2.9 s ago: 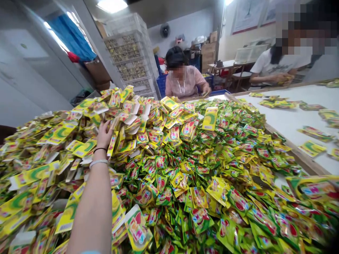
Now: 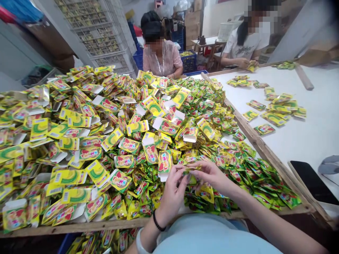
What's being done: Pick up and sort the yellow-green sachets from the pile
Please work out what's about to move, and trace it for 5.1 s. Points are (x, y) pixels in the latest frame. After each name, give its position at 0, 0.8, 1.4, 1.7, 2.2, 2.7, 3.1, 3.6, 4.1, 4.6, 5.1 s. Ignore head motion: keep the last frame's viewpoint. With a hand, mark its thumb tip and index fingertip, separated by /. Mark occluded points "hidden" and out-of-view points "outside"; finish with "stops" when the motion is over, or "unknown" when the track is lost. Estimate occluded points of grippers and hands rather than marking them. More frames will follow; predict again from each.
yellow watermelon-print box: (165, 164) (183, 186) (192, 193) (194, 193) (194, 196) hidden hidden hidden hidden hidden hidden
yellow watermelon-print box: (150, 152) (150, 152) (150, 152) (150, 152) (150, 152) (150, 152) (150, 152) (148, 149) (163, 157) (189, 192) (195, 193)
bunch of yellow-green sachets: (189, 169) (205, 158) (197, 190) (202, 191) hidden hidden hidden hidden hidden hidden hidden
bunch of yellow-green sachets: hidden hidden hidden hidden hidden hidden (189, 156) (186, 159) (203, 149) (196, 185) hidden
left hand: (182, 174)/(188, 165) (195, 184)/(193, 173) (201, 204)/(205, 192) (202, 209)/(204, 184) (209, 213)/(196, 169) (185, 170)/(179, 161) (169, 161)/(171, 160) (163, 157)/(157, 148) (168, 162)/(163, 153) (198, 207)/(201, 195) (203, 212)/(202, 179)
right hand: (194, 170)/(190, 164) (208, 163)/(203, 156) (202, 190)/(195, 192) (206, 194)/(201, 195) (203, 206)/(194, 201) (217, 145)/(221, 136) (189, 161)/(193, 160) (185, 163)/(186, 165) (198, 156)/(199, 153) (203, 191)/(198, 195) (205, 198)/(195, 205)

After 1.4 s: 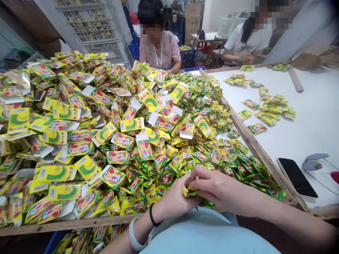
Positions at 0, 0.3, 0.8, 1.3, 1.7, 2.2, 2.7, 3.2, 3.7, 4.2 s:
yellow watermelon-print box: (145, 147) (145, 147) (145, 147) (145, 147) (145, 147) (143, 144) (160, 153) (185, 188) (191, 189) (272, 119)
bunch of yellow-green sachets: hidden hidden hidden hidden (186, 152) (183, 156) (201, 145) (192, 181) hidden hidden
left hand: (197, 199)/(201, 188) (198, 204)/(201, 180) (205, 209)/(193, 165) (181, 166)/(176, 157) (165, 157)/(168, 156) (159, 153)/(153, 144) (164, 158)/(159, 149) (194, 202)/(197, 191) (199, 208)/(199, 175) (159, 166)/(167, 156)
right hand: (199, 186)/(191, 188) (202, 190)/(198, 191) (200, 202)/(190, 197) (214, 142)/(219, 133) (186, 157)/(190, 156) (182, 160)/(182, 161) (197, 152)/(197, 149) (200, 187)/(194, 191) (201, 194)/(192, 201) (225, 150)/(229, 136)

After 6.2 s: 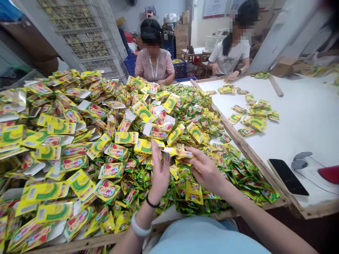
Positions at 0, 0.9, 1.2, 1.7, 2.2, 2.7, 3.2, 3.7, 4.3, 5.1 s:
yellow watermelon-print box: (177, 152) (183, 193) (189, 194) (256, 125) (256, 125) (256, 125) (256, 125) hidden hidden hidden
yellow watermelon-print box: (176, 133) (176, 133) (176, 133) (176, 133) (176, 133) (179, 132) (180, 170) (189, 197) (231, 129) (231, 129)
bunch of yellow-green sachets: (184, 162) (193, 190) hidden hidden hidden hidden hidden hidden hidden hidden
bunch of yellow-green sachets: hidden hidden hidden (187, 169) (183, 160) (209, 151) (190, 163) (202, 201) hidden hidden
bunch of yellow-green sachets: hidden hidden hidden hidden hidden hidden hidden hidden (177, 169) (183, 161)
left hand: (170, 156)/(169, 144) (198, 210)/(197, 184) (203, 218)/(198, 178) (180, 165)/(186, 157) (184, 164)/(187, 162) (185, 135)/(175, 125) (198, 184)/(193, 178) (208, 221)/(206, 189) (167, 166)/(169, 162) (179, 166)/(175, 155)
right hand: (190, 167)/(182, 163) (198, 197)/(187, 194) (201, 203)/(193, 206) (195, 172)/(194, 168) (189, 164)/(192, 160) (207, 156)/(206, 152) (193, 165)/(185, 163) (204, 206)/(194, 203) (185, 175)/(184, 169) (189, 164)/(190, 154)

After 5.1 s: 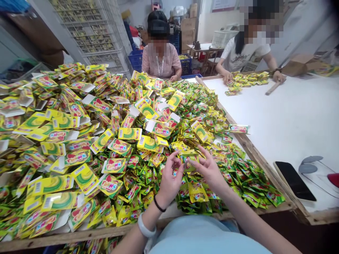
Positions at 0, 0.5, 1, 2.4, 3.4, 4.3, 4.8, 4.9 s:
yellow watermelon-print box: (159, 129) (156, 128) hidden (256, 117) (281, 103) stops
yellow watermelon-print box: (148, 143) (148, 143) (148, 143) (148, 143) (143, 143) (182, 179) (218, 148) (245, 124)
bunch of yellow-green sachets: (188, 159) (200, 159) (189, 166) hidden hidden hidden hidden hidden
bunch of yellow-green sachets: hidden hidden hidden (181, 150) (193, 159) (192, 173) hidden hidden
left hand: (183, 165)/(180, 153) (160, 129)/(156, 131) unknown
right hand: (194, 163)/(195, 153) (203, 161)/(203, 157) (195, 173)/(194, 168) (188, 147)/(195, 147) (193, 159)/(199, 164) (197, 172)/(191, 172) (228, 155)/(223, 152) (238, 141)/(239, 133)

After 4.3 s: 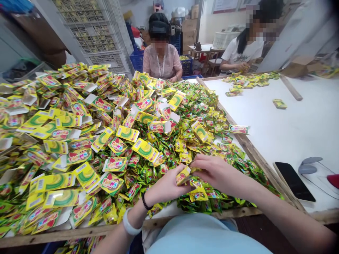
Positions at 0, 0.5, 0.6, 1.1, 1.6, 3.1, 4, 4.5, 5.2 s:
yellow watermelon-print box: (183, 176) (218, 147) (243, 124) (265, 104) stops
yellow watermelon-print box: (144, 149) (144, 149) (144, 149) (144, 149) (144, 149) (185, 185) (259, 105) stops
bunch of yellow-green sachets: hidden hidden hidden (203, 167) (191, 166) (193, 179) hidden hidden hidden
bunch of yellow-green sachets: hidden hidden hidden hidden hidden hidden hidden (185, 158) (219, 150)
left hand: (191, 188)/(192, 177) (186, 175)/(185, 153) (170, 165)/(171, 152) (172, 185)/(188, 176) (177, 164)/(175, 167) (196, 200)/(196, 185) (159, 161)/(162, 155) (184, 164)/(185, 156) unknown
right hand: (197, 171)/(191, 171) (228, 155)/(224, 152) (238, 141)/(239, 133) (207, 169)/(209, 168) (199, 165)/(203, 169) (198, 182)/(191, 181) (222, 162)/(216, 160) (195, 162)/(195, 159) (218, 160)/(222, 159)

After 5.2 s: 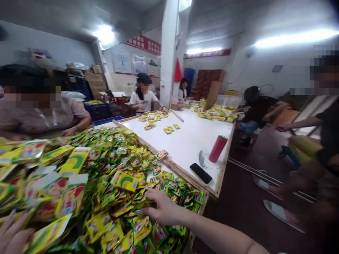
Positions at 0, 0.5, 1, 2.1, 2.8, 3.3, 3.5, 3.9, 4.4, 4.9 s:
yellow watermelon-print box: hidden hidden outside outside (143, 183) (156, 151) stops
bunch of yellow-green sachets: (139, 205) (135, 207) (130, 211) outside hidden hidden hidden hidden hidden hidden
bunch of yellow-green sachets: hidden hidden hidden hidden hidden (112, 234) outside outside (95, 248) outside
right hand: (139, 220)/(146, 212) outside (128, 222)/(126, 217) outside (153, 189)/(151, 182) (113, 246)/(117, 237) outside/(104, 250) outside (103, 253)/(98, 242) outside

